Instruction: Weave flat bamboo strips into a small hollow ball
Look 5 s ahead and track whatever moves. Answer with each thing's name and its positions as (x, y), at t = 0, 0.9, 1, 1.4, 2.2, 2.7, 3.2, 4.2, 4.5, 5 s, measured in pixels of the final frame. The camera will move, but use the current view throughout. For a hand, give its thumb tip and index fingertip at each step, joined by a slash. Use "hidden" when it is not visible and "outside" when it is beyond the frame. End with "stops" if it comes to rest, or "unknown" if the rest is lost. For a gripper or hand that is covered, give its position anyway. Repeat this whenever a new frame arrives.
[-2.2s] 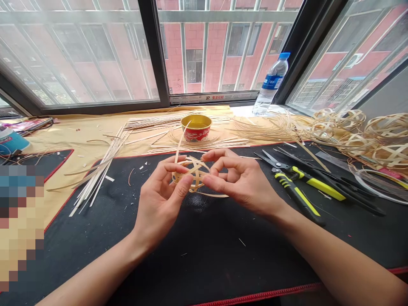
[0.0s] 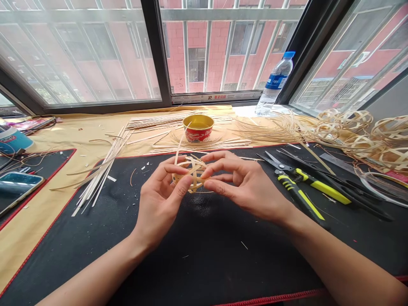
partly woven bamboo ball with loose strip ends: (193, 174) (197, 178) (198, 180) (199, 182) (202, 176) (204, 185) (204, 185) (205, 181) (200, 181) (194, 183)
left hand: (193, 177)/(190, 176) (192, 181)/(196, 174) (191, 181)/(196, 176) (187, 179)/(193, 183) (191, 175)/(187, 177) (190, 182)/(196, 181) (192, 179)/(194, 182) (196, 184)/(194, 176) (194, 178)/(193, 174) (192, 175)/(189, 175)
right hand: (204, 184)/(203, 179) (205, 180)/(209, 183) (205, 182)/(208, 184) (207, 182)/(207, 187) (240, 138)/(224, 158) (250, 137)/(215, 163) (218, 177)/(208, 177) (218, 176)/(209, 170) (215, 178)/(203, 175) (211, 177)/(206, 174)

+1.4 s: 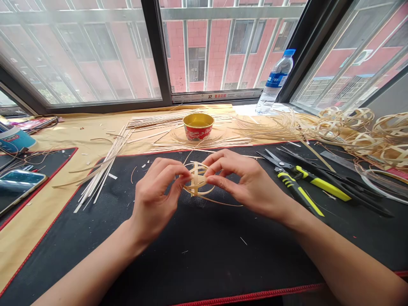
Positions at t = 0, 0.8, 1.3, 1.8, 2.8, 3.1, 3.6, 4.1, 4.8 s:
partly woven bamboo ball with loose strip ends: (198, 178) (201, 173) (203, 182) (203, 182) (204, 178) (199, 178) (194, 180) (197, 187) (197, 189)
left hand: (186, 175)/(192, 179) (190, 172)/(186, 174) (189, 178)/(195, 178) (192, 175)/(194, 179) (195, 180)/(193, 174) (193, 175)/(192, 171) (191, 171)/(188, 172) (199, 181)/(199, 181) (198, 185)/(197, 186)
right hand: (206, 179)/(206, 183) (238, 134)/(223, 155) (247, 132)/(214, 160) (217, 174)/(207, 174) (217, 173)/(209, 167) (214, 175)/(202, 172) (210, 174)/(205, 171) (209, 180)/(203, 182) (209, 185)/(205, 189)

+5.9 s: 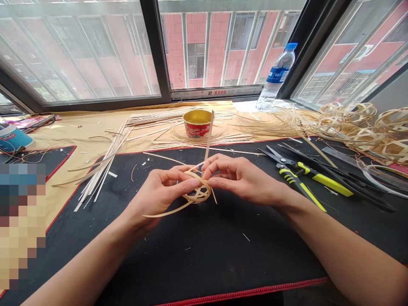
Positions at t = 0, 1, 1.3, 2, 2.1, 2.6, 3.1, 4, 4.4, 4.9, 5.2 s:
partly woven bamboo ball with loose strip ends: (197, 187) (194, 183) (192, 184) (194, 183) (194, 183) (199, 182) (201, 179) (199, 184) (197, 186) stops
left hand: (203, 181)/(205, 185) (204, 180)/(205, 183) (203, 179)/(204, 183) (202, 179)/(206, 180) (202, 179)/(205, 180) (202, 180)/(206, 176) (197, 192)/(194, 169) (195, 179)/(200, 175) (195, 176)/(192, 180) (200, 176)/(195, 181) (197, 169)/(189, 185)
right hand: (208, 183)/(204, 184) (207, 184)/(209, 186) (206, 184)/(209, 187) (207, 181)/(198, 184) (206, 180)/(197, 181) (209, 177)/(200, 172) (218, 170)/(209, 167) (213, 175)/(202, 172) (210, 177)/(199, 174) (209, 177)/(197, 173) (209, 177)/(195, 173)

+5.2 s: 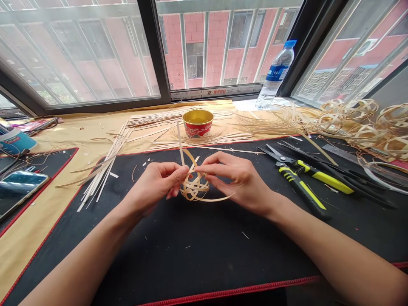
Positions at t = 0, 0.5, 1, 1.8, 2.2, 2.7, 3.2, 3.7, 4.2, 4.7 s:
left hand: (195, 169)/(188, 185) (196, 169)/(183, 188) (196, 167)/(187, 186) (199, 169)/(191, 185) (200, 168)/(192, 185) (196, 168)/(181, 192) (200, 171)/(184, 192) (197, 169)/(184, 191) (195, 167)/(191, 187) (197, 173)/(190, 182)
right hand: (208, 176)/(193, 173) (210, 175)/(195, 171) (208, 177)/(195, 170) (211, 175)/(203, 177) (209, 175)/(198, 176) (207, 176)/(195, 175) (207, 175)/(198, 177) (207, 176)/(195, 175) (208, 177)/(192, 172) (209, 179)/(190, 174)

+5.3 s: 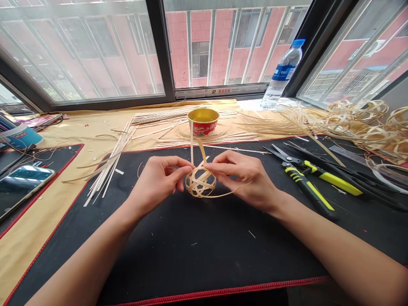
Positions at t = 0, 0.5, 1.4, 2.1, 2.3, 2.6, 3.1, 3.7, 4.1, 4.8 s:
left hand: (196, 168)/(195, 173) (193, 172)/(197, 177) (198, 172)/(192, 175) (195, 169)/(196, 167) (195, 170)/(198, 167) (192, 171)/(204, 167) (191, 172)/(209, 166) (190, 172)/(209, 168) (188, 170)/(206, 166) (190, 169)/(204, 167)
right hand: (215, 173)/(201, 170) (215, 174)/(201, 170) (216, 172)/(218, 165) (215, 176)/(215, 167) (215, 172)/(210, 165) (216, 171)/(209, 170) (214, 173)/(208, 169) (216, 174)/(209, 171) (215, 176)/(207, 173) (215, 172)/(216, 168)

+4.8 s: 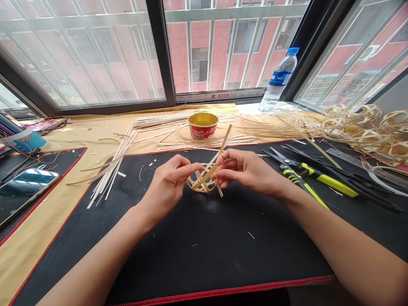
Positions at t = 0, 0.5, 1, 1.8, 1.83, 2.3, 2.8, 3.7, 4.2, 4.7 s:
right hand: (214, 174)/(216, 170) (212, 182)/(216, 175) (212, 178)/(215, 176) (212, 181)/(217, 178) (212, 181)/(218, 178) (211, 181)/(216, 178) (215, 180)/(215, 177) (213, 176)/(209, 171) (222, 165)/(219, 162) (214, 174)/(208, 167)

